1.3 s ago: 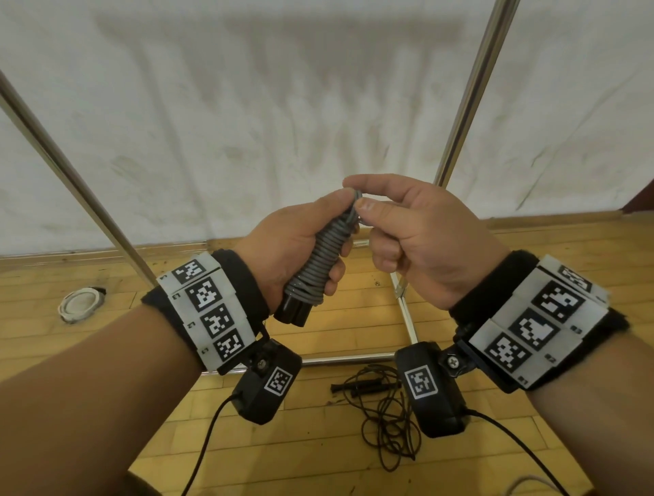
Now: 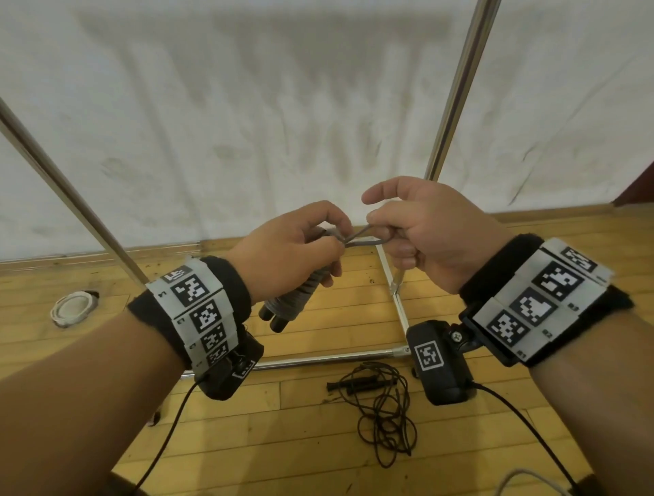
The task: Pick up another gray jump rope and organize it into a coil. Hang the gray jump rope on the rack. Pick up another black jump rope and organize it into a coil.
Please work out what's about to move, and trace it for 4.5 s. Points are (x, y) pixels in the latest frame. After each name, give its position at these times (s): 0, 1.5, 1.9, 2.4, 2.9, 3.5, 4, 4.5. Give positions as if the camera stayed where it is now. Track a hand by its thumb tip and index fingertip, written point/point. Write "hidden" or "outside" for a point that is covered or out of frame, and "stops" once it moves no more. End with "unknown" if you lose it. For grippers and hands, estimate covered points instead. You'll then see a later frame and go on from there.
gray jump rope: (307, 284) (331, 286) (327, 249) (316, 193) (259, 16) outside outside outside
left hand: (344, 246)/(352, 242) (345, 226)/(351, 239) (343, 223)/(333, 219) outside/(255, 10) unknown
right hand: (372, 219)/(364, 203) (356, 195)/(344, 208) (337, 198)/(322, 203) outside/(269, 21) unknown

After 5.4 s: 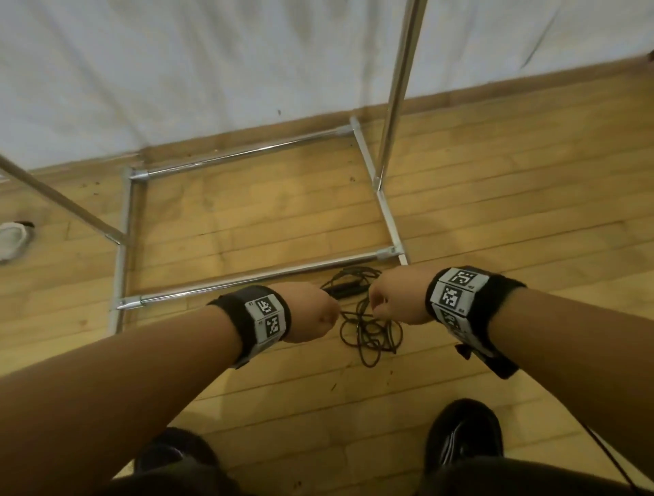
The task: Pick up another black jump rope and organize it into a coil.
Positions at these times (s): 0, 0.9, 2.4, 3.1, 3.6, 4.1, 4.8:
black jump rope: (364, 317) (362, 309) (115, 453) (52, 334) (292, 200) (308, 214) (317, 276)
left hand: (329, 318)/(328, 324) (332, 322)/(333, 317) (25, 252)/(44, 250) outside outside (274, 101)/(277, 131) outside
right hand: (372, 308)/(379, 311) (372, 300)/(372, 303) (99, 171)/(189, 206) (134, 71)/(146, 116) (305, 157)/(326, 192) (274, 90)/(284, 136) (360, 231)/(365, 184)

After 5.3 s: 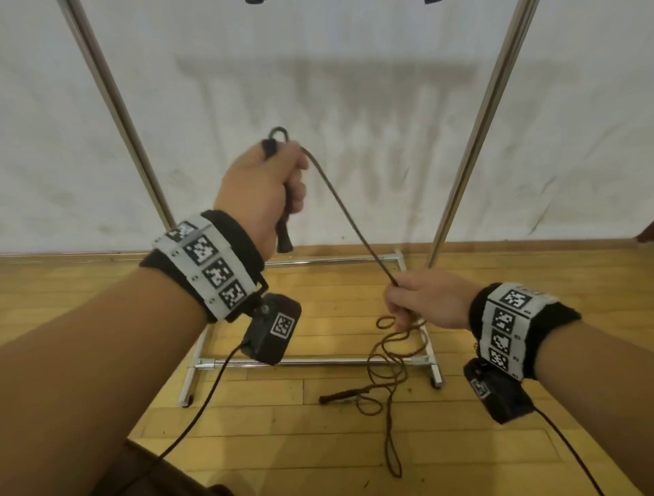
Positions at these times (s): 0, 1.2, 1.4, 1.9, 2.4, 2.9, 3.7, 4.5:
black jump rope: (390, 332) (397, 303) (416, 295) (377, 353) (406, 351) (421, 342) (403, 337) (412, 322)
left hand: (296, 151)/(303, 166) (352, 168)/(352, 196) (289, 141)/(299, 157) (363, 197)/(380, 208) (291, 139)/(302, 116) (370, 216)/(368, 234) (394, 242)/(398, 244) (338, 205)/(347, 195)
right hand: (386, 290)/(391, 309) (403, 272)/(398, 279) (435, 319)/(433, 329) (375, 278)/(370, 242) (395, 320)/(405, 341) (402, 262)/(408, 282) (402, 253)/(407, 273) (421, 263)/(429, 282)

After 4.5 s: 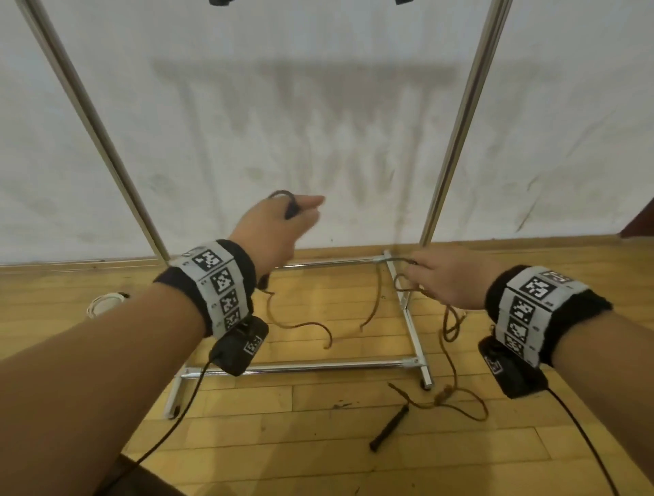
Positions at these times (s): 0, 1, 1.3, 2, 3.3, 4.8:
black jump rope: (393, 327) (391, 324) (380, 346) (370, 295) (343, 356) (334, 363)
left hand: (316, 210)/(325, 200) (311, 209)/(319, 200) (376, 250)/(376, 260) (291, 205)/(297, 199) (366, 237)/(372, 225) (393, 264)/(394, 251)
right hand: (402, 267)/(411, 286) (408, 269)/(414, 287) (380, 241)/(381, 264) (426, 271)/(431, 291) (388, 254)/(393, 278) (403, 257)/(406, 281)

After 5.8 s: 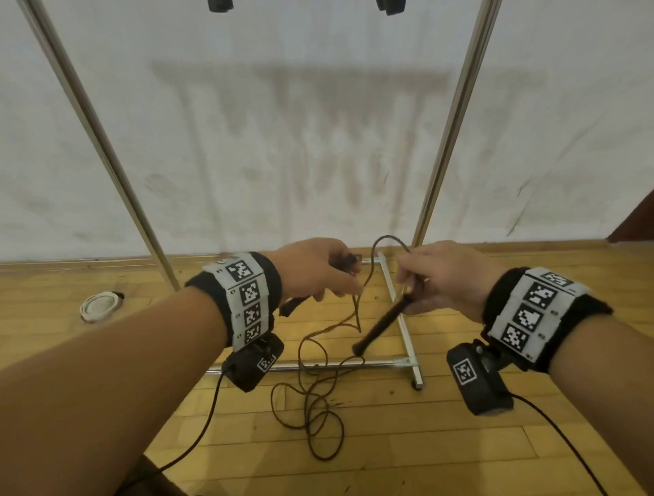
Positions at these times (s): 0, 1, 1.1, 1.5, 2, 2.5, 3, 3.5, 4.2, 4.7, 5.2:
black jump rope: (332, 348) (352, 334) (358, 329) (411, 144) (357, 297) (373, 296) (367, 259) (379, 254) (365, 291) (364, 292) (380, 295)
left hand: (367, 291)/(361, 275) (335, 206)/(345, 202) (308, 191)/(319, 183) (266, 176)/(274, 175) (353, 247)/(364, 248) (352, 262)/(370, 260) (336, 196)/(340, 179) (339, 239)/(343, 238) (362, 310)/(351, 296) (364, 303)/(348, 296) (356, 308)/(348, 302)
right hand: (396, 259)/(397, 280) (376, 264)/(368, 277) (390, 269)/(388, 285) (530, 128)/(531, 141) (383, 271)/(378, 244) (359, 276)/(354, 280) (364, 226)/(355, 258) (383, 228)/(384, 248) (344, 259)/(353, 272) (346, 266)/(352, 274) (382, 259)/(383, 265)

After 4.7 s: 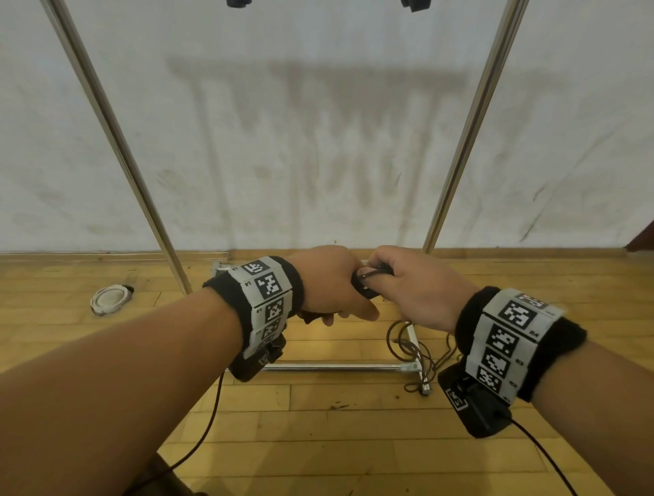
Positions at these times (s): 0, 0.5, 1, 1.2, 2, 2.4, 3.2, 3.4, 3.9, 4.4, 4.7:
black jump rope: (376, 297) (393, 301) (389, 264) (382, 268) (406, 315) (405, 258) (392, 313) (398, 313) (403, 253) (351, 267) (364, 292)
left hand: (375, 308)/(359, 300) (366, 313)/(359, 306) (378, 257)/(355, 261) (360, 260)/(340, 266) (391, 326)/(378, 320) (397, 270)/(385, 269) (359, 296)/(351, 300) (377, 311)/(366, 311) (390, 256)/(373, 260) (332, 256)/(323, 264) (344, 291)/(341, 296)
right hand: (358, 269)/(364, 277) (396, 264)/(397, 270) (394, 273)/(392, 294) (386, 279)/(390, 299) (395, 274)/(396, 280) (401, 244)/(401, 288) (372, 285)/(373, 296) (382, 277)/(385, 282) (393, 253)/(387, 277) (351, 300)/(361, 318) (364, 278)/(369, 298)

